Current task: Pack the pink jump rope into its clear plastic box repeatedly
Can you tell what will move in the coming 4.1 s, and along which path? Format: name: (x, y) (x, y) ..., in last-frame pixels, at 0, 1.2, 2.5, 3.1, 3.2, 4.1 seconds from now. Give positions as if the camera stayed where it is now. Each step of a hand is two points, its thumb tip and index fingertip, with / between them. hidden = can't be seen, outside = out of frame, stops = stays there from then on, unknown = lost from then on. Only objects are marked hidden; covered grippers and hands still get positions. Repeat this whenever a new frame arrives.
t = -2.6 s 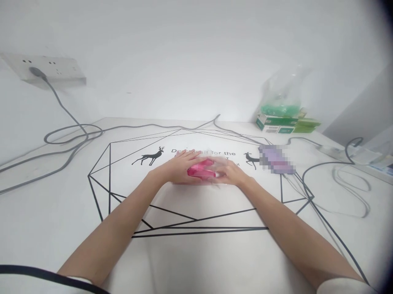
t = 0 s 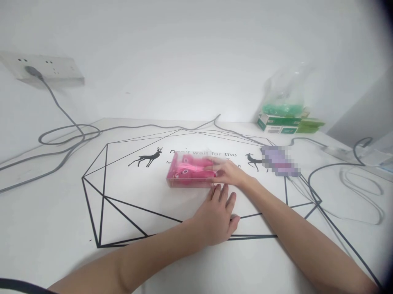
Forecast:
pink jump rope: (194, 169) (195, 170) (197, 169) (201, 169) (203, 169) (207, 169)
right hand: (209, 180)/(203, 172) (210, 181)/(201, 173) (206, 181)/(197, 170) (214, 179)/(203, 170) (216, 178)/(205, 170) (221, 176)/(207, 168)

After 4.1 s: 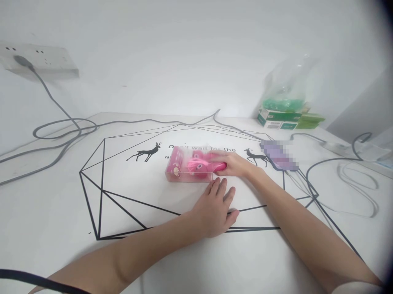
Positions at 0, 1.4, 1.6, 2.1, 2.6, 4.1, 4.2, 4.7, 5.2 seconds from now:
pink jump rope: (206, 164) (211, 163) (213, 163) (219, 159) (232, 148) (210, 137) (209, 137) (203, 140) (203, 144)
left hand: (237, 212)/(234, 189) (236, 211)/(235, 189) (236, 211)/(238, 190) (237, 212)/(238, 191) (238, 211)/(239, 192) (212, 140)/(197, 121) (209, 141)/(199, 122) (200, 142)/(195, 125) (195, 145)/(199, 123)
right hand: (219, 171)/(206, 162) (222, 170)/(211, 161) (223, 169)/(214, 162) (229, 166)/(222, 161) (246, 155)/(230, 147) (220, 151)/(214, 137) (217, 153)/(213, 136) (217, 143)/(209, 132) (212, 150)/(209, 148)

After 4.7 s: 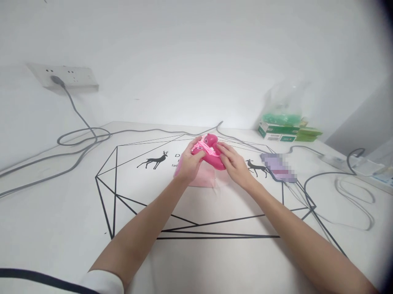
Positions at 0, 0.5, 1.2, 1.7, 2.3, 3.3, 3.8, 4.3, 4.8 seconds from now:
pink jump rope: (208, 151) (209, 156) (210, 158) (211, 159) (213, 161) (216, 160) stops
left hand: (206, 153)/(202, 138) (202, 156)/(205, 137) (205, 153)/(199, 132) (206, 154)/(202, 134) (209, 155)/(204, 136) (209, 150)/(204, 131) (211, 152)/(209, 136) (192, 131)/(203, 128) (204, 139)/(207, 132)
right hand: (221, 155)/(214, 144) (216, 161)/(213, 158) (217, 170)/(214, 167) (215, 167)/(208, 165) (209, 175)/(205, 169) (216, 176)/(209, 171) (210, 176)/(207, 170) (213, 172)/(210, 168) (213, 173)/(211, 171)

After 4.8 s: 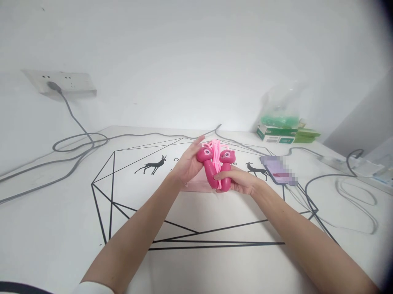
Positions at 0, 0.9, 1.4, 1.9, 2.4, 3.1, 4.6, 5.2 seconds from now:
pink jump rope: (217, 165) (210, 159) (211, 164) (214, 164) (209, 160) (211, 166) (215, 164) (215, 165)
left hand: (203, 144)/(206, 137) (206, 152)/(200, 139) (209, 157)/(206, 143) (211, 158)/(206, 144) (205, 154)/(199, 141) (206, 157)/(203, 145) (204, 146)/(206, 136) (205, 152)/(203, 136)
right hand: (213, 178)/(211, 176) (211, 165)/(211, 166) (220, 176)/(214, 176) (217, 166)/(213, 177) (215, 174)/(216, 176) (221, 185)/(206, 181) (210, 180)/(206, 175) (212, 180)/(210, 180)

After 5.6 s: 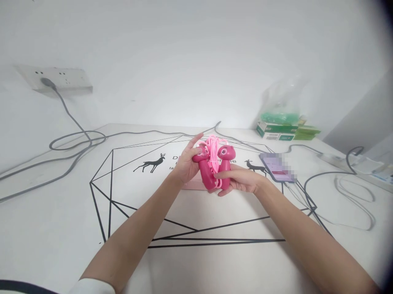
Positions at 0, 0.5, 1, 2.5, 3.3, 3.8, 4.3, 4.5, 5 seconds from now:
pink jump rope: (214, 163) (213, 164) (214, 164) (214, 170) (208, 157) (210, 160) (214, 163) (216, 164) (228, 163)
left hand: (203, 150)/(203, 135) (203, 152)/(206, 137) (202, 151)/(203, 134) (221, 165)/(218, 147) (204, 145)/(193, 142) (208, 150)/(196, 147) (212, 154)/(199, 151) (215, 155)/(202, 151) (225, 166)/(216, 148)
right hand: (213, 177)/(207, 177) (218, 182)/(208, 178) (218, 183)/(207, 179) (213, 191)/(208, 186) (217, 156)/(213, 152) (229, 148)/(224, 148) (231, 153)/(235, 150) (230, 154)/(236, 151) (240, 153)/(244, 153)

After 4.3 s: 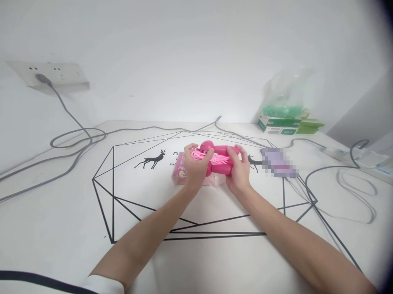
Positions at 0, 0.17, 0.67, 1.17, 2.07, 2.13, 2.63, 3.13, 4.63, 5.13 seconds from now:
pink jump rope: (214, 159) (216, 160) (228, 158) (229, 162) (238, 161) (238, 161) (241, 157) (244, 153) (221, 168) (215, 169)
left hand: (212, 149)/(199, 147) (215, 151)/(202, 147) (225, 161)/(216, 144) (229, 181)/(221, 148) (214, 174)/(222, 165) (214, 174)/(222, 165) (220, 170)/(221, 157) (214, 166)/(221, 156) (213, 169)/(218, 160) (212, 171)/(219, 162)
right hand: (231, 148)/(236, 145) (230, 149)/(237, 146) (240, 149)/(245, 148) (240, 151)/(246, 151) (253, 152)/(258, 153) (253, 152)/(258, 153) unknown

